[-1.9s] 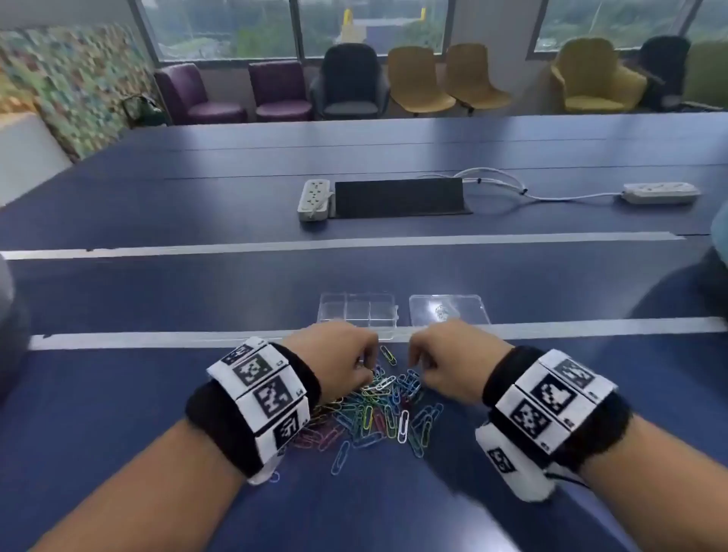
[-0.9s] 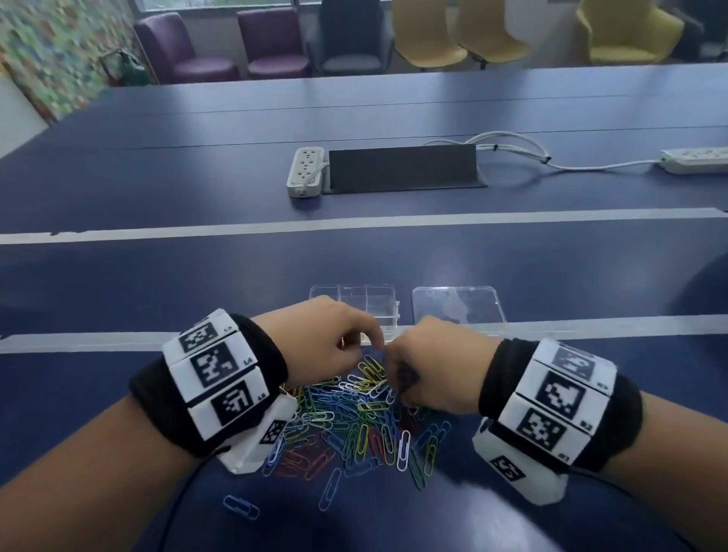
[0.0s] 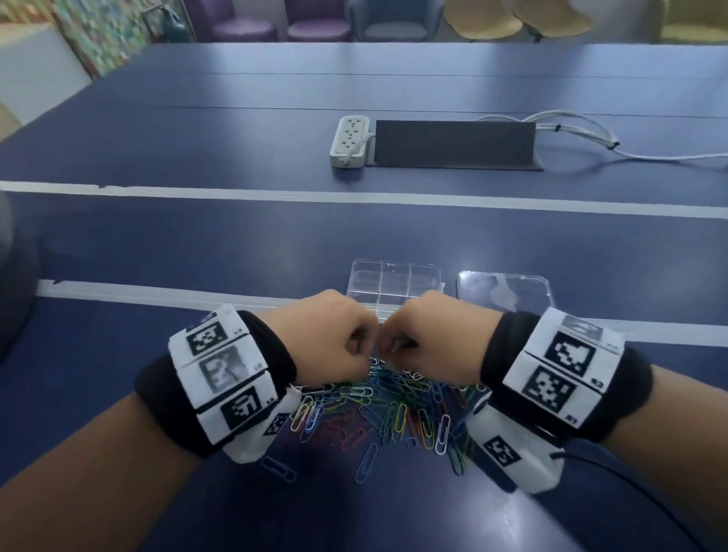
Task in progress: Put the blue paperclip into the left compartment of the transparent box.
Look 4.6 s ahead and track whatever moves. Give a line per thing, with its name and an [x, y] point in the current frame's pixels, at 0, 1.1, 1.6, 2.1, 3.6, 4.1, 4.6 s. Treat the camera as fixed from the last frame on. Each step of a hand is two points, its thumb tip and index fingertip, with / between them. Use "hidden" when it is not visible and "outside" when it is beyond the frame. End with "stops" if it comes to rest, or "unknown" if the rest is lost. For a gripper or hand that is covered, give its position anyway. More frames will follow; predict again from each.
blue paperclip: [366, 463] [366, 463] [366, 463] [366, 463] [366, 463] [366, 463] [379, 479]
left hand: [364, 356]/[366, 360] [348, 259]/[370, 211] [342, 296]/[336, 298] [338, 387]/[331, 378] [307, 403]/[299, 404] [351, 447]/[345, 447] [381, 474]/[371, 459]
right hand: [387, 355]/[377, 362] [367, 274]/[346, 261] [370, 269]/[350, 279] [352, 339]/[334, 339] [390, 378]/[365, 376] [383, 458]/[396, 444] [405, 388]/[397, 390]

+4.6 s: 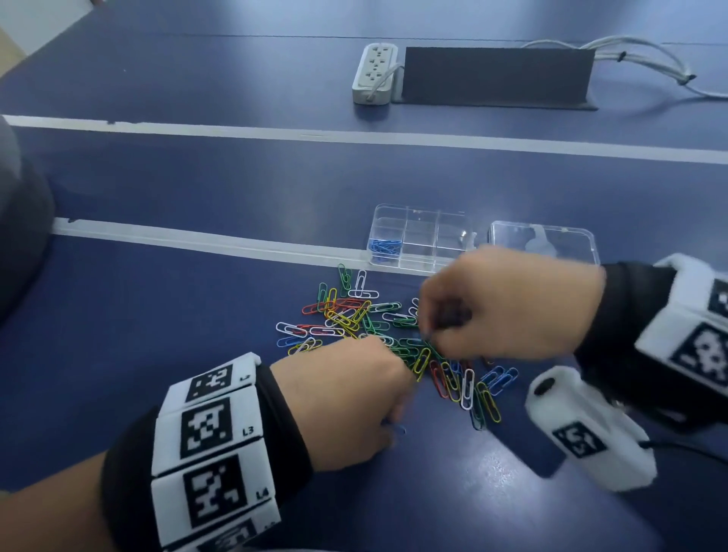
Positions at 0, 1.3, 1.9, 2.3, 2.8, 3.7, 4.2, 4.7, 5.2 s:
blue paperclip: [503, 379] [503, 379] [503, 379] [503, 379] [503, 379] [512, 380] [506, 384] [520, 375] [515, 286]
left hand: [400, 424]/[390, 409] [429, 229]/[452, 219] [460, 351]/[458, 329] [434, 333]/[444, 330] [449, 343]/[455, 340] [468, 364]/[481, 354] [453, 336]/[456, 337] [439, 334]/[433, 344] [428, 339]/[417, 345]
right hand: [431, 340]/[422, 342] [503, 262]/[477, 270] [503, 318]/[500, 323] [481, 339]/[448, 340] [473, 337]/[459, 342] [495, 392]/[488, 378] [519, 363]/[523, 361] [497, 389]/[502, 390] [496, 317]/[504, 317]

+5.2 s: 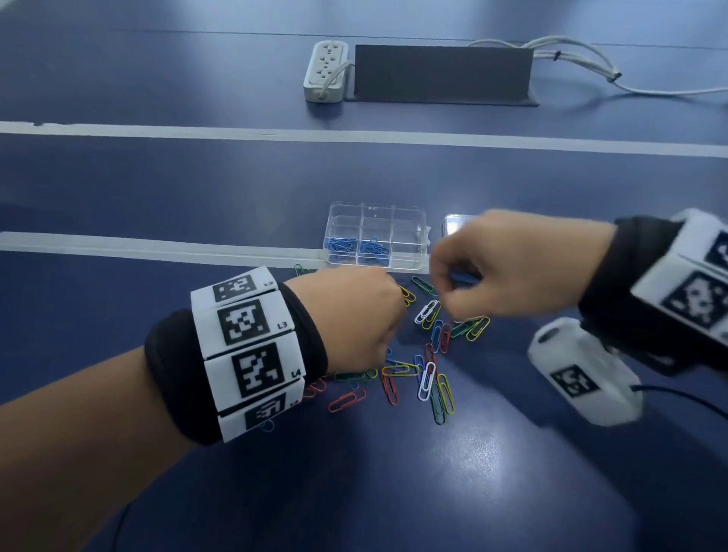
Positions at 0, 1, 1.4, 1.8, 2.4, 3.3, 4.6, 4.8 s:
white paperclip: [427, 380] [427, 380] [427, 380] [427, 380] [427, 380] [427, 380] [428, 363] [429, 362]
left hand: [387, 335]/[377, 341] [393, 345]/[408, 343] [391, 327]/[399, 343] [408, 354]/[393, 355] [400, 376]/[410, 359] [387, 351]/[388, 344] [384, 210]/[412, 208] [384, 244]/[387, 243]
right hand: [447, 308]/[456, 308] [341, 198]/[305, 201] [433, 333]/[418, 331] [456, 340]/[451, 341] [450, 346]/[459, 346] [446, 331]/[432, 327] [430, 335]/[415, 351] [427, 333]/[412, 347]

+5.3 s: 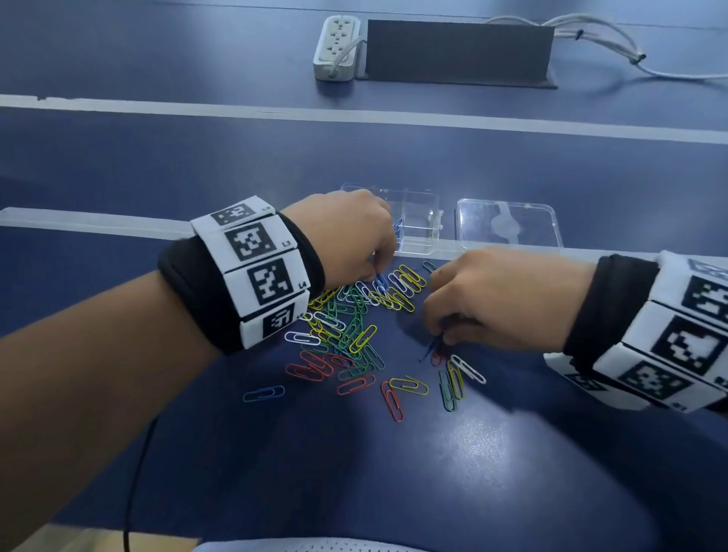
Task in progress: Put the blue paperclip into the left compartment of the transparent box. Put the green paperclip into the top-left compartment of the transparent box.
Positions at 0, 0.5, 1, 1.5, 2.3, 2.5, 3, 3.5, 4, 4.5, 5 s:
blue paperclip: [263, 394] [263, 394] [263, 394] [263, 394] [245, 355] [241, 345] [307, 390] hidden hidden hidden hidden
white paperclip: [468, 369] [486, 383] stops
blue paperclip: [381, 279] [385, 264] hidden hidden hidden hidden hidden hidden hidden hidden hidden
left hand: [379, 270]/[388, 269] [374, 255]/[371, 265] [353, 200]/[359, 206] [292, 283]/[280, 283] [218, 293]/[250, 285] [228, 284]/[253, 285] [297, 233]/[319, 234] [355, 198]/[370, 200] [310, 259]/[301, 256] [287, 269]/[306, 262] [285, 280]/[279, 275]
right hand: [433, 336]/[424, 336] [434, 252]/[435, 249] [386, 196]/[368, 202] [370, 215]/[369, 229] [248, 382]/[238, 382] [260, 375]/[252, 375] [298, 393]/[285, 388] [330, 305]/[296, 307] [359, 199]/[334, 210] [361, 269]/[331, 279] [378, 278]/[348, 285]

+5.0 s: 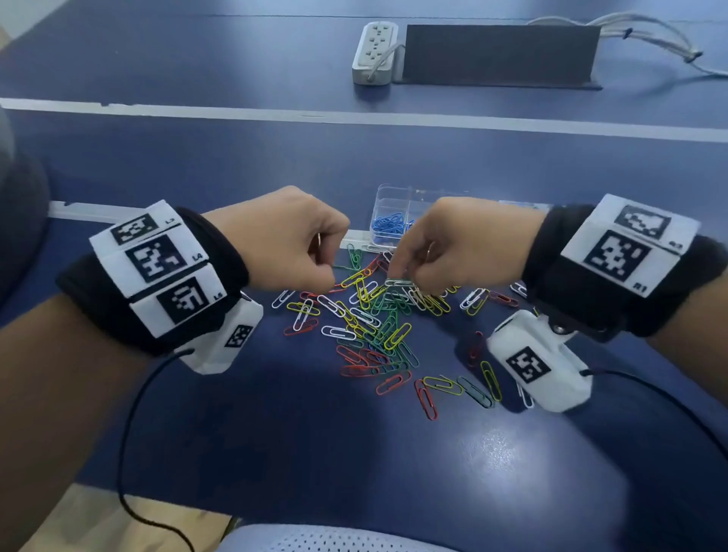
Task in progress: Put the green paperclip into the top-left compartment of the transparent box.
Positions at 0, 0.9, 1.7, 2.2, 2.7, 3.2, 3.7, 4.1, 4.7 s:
white paperclip: hidden hidden hidden [443, 268] [435, 259] [445, 264] [436, 234] [443, 230] [476, 199]
left hand: [325, 276]/[320, 270] [361, 276]/[388, 292] [386, 282]/[379, 283] [455, 264]/[441, 264] [442, 263]/[425, 266] [447, 264]/[433, 269] [438, 206]/[426, 225] [441, 213]/[438, 230] [463, 184]/[462, 211]
right hand: [415, 277]/[385, 283] [444, 273]/[416, 280] [458, 263]/[425, 254] [446, 242]/[437, 215] [451, 246]/[453, 228] [456, 258]/[475, 245] [459, 244]/[492, 226] [455, 252]/[477, 218] [442, 273]/[455, 229]

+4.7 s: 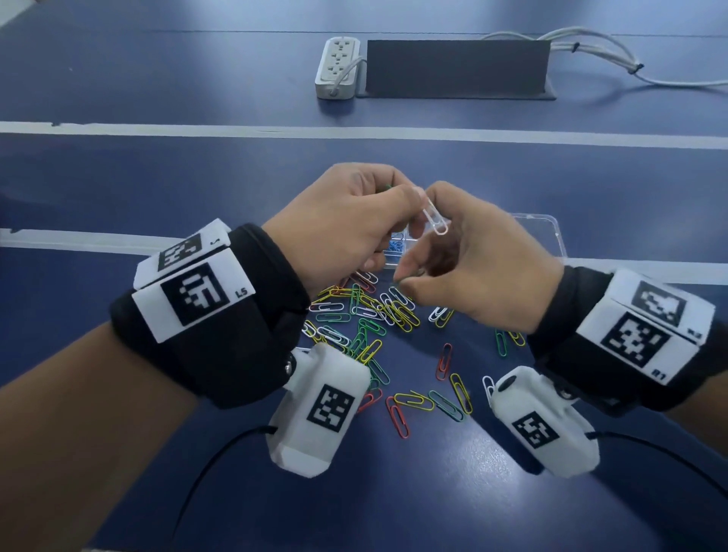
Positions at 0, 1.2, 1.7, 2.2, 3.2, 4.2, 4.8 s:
white paperclip: [433, 214] [385, 276] stops
green paperclip: [500, 343] [500, 343] [500, 343] [500, 343] [477, 329] hidden hidden
left hand: [420, 199]/[420, 227] [388, 295]/[386, 277] [368, 265]/[368, 263] [360, 283]/[356, 287] [336, 308]/[326, 312] [330, 262]/[306, 256] [326, 252]/[313, 262]
right hand: [406, 288]/[415, 244] [425, 321]/[441, 308] [426, 281]/[443, 278] [458, 295]/[464, 294] [474, 329]/[485, 326] [359, 317]/[363, 316] [389, 226]/[421, 246]

